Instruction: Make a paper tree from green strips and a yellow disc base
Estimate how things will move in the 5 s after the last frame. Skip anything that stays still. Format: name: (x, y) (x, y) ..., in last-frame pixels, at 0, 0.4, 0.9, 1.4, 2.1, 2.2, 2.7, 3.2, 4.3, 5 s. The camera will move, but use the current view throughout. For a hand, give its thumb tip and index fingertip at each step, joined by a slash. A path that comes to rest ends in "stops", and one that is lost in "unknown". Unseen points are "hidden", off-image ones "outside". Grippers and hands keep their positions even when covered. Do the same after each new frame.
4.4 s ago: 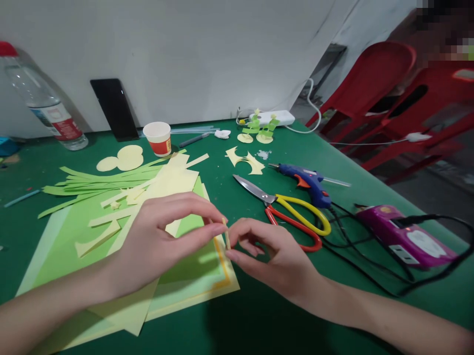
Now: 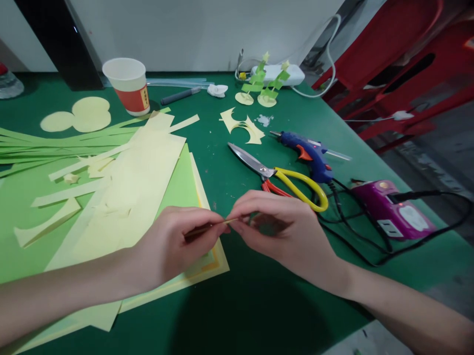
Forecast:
thin yellow paper stick: (220, 224) (218, 224) (217, 224) (215, 222) (219, 215) (218, 212) (213, 206) (206, 202) (211, 205) (211, 205)
blue hot glue gun: (306, 151) (306, 151) (306, 151) (306, 151) (306, 151) (306, 151) (309, 144) (303, 149) (296, 168) (300, 167)
left hand: (223, 227)/(225, 242) (221, 227)/(222, 240) (219, 226)/(219, 242) (222, 225)/(223, 241) (221, 218)/(223, 237) (220, 216)/(225, 233) (215, 210)/(210, 231) (203, 203)/(205, 224) (209, 206)/(215, 225) (210, 205)/(217, 224)
right hand: (231, 225)/(228, 229) (232, 223)/(228, 229) (231, 224)/(230, 232) (234, 221)/(229, 229) (249, 198)/(234, 198) (285, 164)/(273, 142) (307, 159)/(317, 161) (286, 188)/(302, 167) (275, 194)/(298, 193) (278, 193)/(312, 201)

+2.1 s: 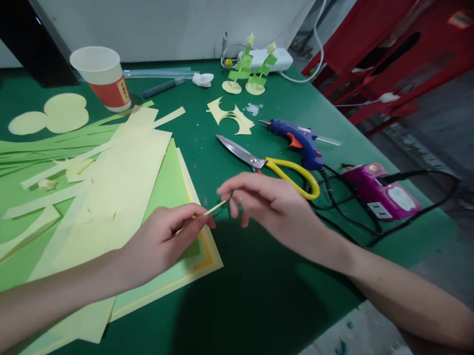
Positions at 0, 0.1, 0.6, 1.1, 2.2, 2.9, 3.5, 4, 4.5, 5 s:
thin yellow paper stick: (207, 213) (206, 211) (201, 205) (193, 201) (198, 204) stops
blue hot glue gun: (298, 139) (298, 139) (297, 133) (292, 139) (286, 158) (289, 157) (294, 155) (291, 152) (298, 132) (300, 126)
left hand: (208, 217)/(213, 235) (207, 215)/(215, 231) (202, 209)/(199, 230) (190, 202)/(193, 225) (196, 205)/(203, 224) (196, 203)/(206, 223) (196, 203)/(206, 224) (196, 203)/(204, 224) (197, 208)/(200, 225) (195, 204)/(201, 226)
right hand: (237, 193)/(222, 194) (272, 155)/(259, 132) (296, 148)/(306, 149) (274, 180)/(290, 157) (265, 186)/(287, 184) (268, 185)/(301, 191) (271, 183)/(305, 189) (273, 181)/(311, 188) (291, 145)/(311, 155) (291, 135)/(303, 146)

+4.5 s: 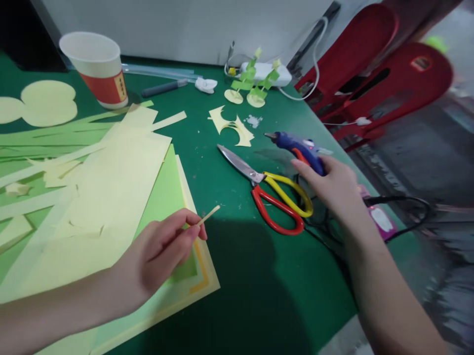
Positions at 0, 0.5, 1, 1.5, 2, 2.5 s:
thin yellow paper stick: (201, 221) (200, 224) (196, 224) (191, 250) (191, 254) (195, 248)
blue hot glue gun: (301, 151) (298, 145) (288, 136) (290, 144) stops
small yellow paper star: (18, 189) (18, 189) (18, 189) (18, 189) (14, 184) (244, 171)
left hand: (199, 228)/(201, 245) (200, 226)/(202, 248) (196, 225)/(200, 247) (184, 259)/(190, 278) (182, 260)/(192, 280) (185, 254)/(190, 279)
right hand: (291, 162)/(309, 174) (290, 152)/(299, 162) (285, 140)/(307, 133) (71, 181)/(72, 183) (3, 195)/outside (238, 184)/(239, 165)

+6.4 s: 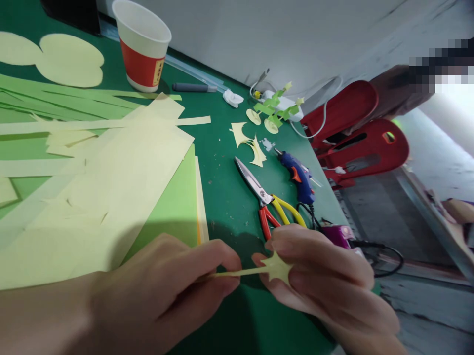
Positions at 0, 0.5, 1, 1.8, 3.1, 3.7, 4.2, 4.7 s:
thin yellow paper stick: (233, 273) (233, 273) (253, 275) (309, 282) hidden hidden hidden hidden
left hand: (227, 278)/(229, 287) (226, 270)/(234, 281) (245, 306)/(234, 261) (233, 239)/(258, 215) outside outside outside unknown

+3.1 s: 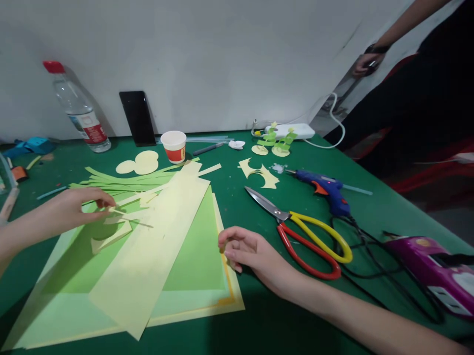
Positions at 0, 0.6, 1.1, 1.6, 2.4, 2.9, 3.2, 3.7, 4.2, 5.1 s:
long green paper strip: hidden hidden (112, 170) (215, 212) (262, 254) (273, 260) (282, 278) (280, 282) (271, 283) (327, 295)
left hand: (119, 213)/(116, 208) (128, 180)/(123, 176) (125, 169)/(122, 173) (191, 165)/(228, 159) (241, 198)/(249, 204) (236, 203)/(273, 199) (263, 224)/(271, 212) (269, 225)/(293, 237) (267, 252)/(299, 243) (270, 232)/(268, 224)
right hand: (222, 252)/(220, 246) (222, 251)/(221, 245) (223, 245)/(221, 244) (275, 202)/(253, 205) (256, 235)/(243, 248) (263, 211)/(272, 234) (271, 220)/(272, 243) (274, 257)/(259, 228) (274, 267)/(277, 252) (280, 227)/(282, 227)

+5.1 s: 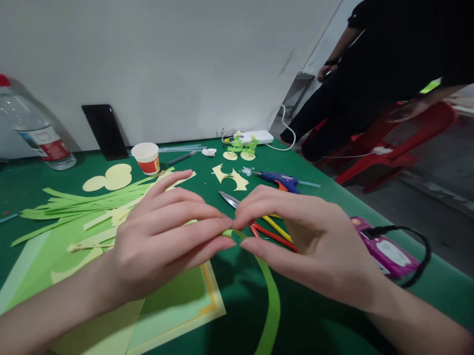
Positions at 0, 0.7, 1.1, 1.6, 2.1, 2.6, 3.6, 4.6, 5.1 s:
long green paper strip: (273, 291) (256, 292) (254, 291) (268, 290) (276, 292) (263, 291) (252, 296) stops
left hand: (228, 240)/(226, 232) (228, 249)/(224, 249) (225, 242)/(226, 244) (217, 229)/(227, 234) (226, 236)/(229, 248) (221, 239)/(233, 244) (225, 240)/(220, 257) (221, 243)/(215, 259) (229, 246)/(221, 261)
right hand: (237, 234)/(236, 234) (232, 259)/(228, 249) (227, 260)/(228, 248) (225, 251)/(222, 237) (231, 266)/(221, 245) (228, 250)/(226, 241) (217, 273)/(215, 253) (215, 273)/(220, 262) (219, 268)/(219, 255)

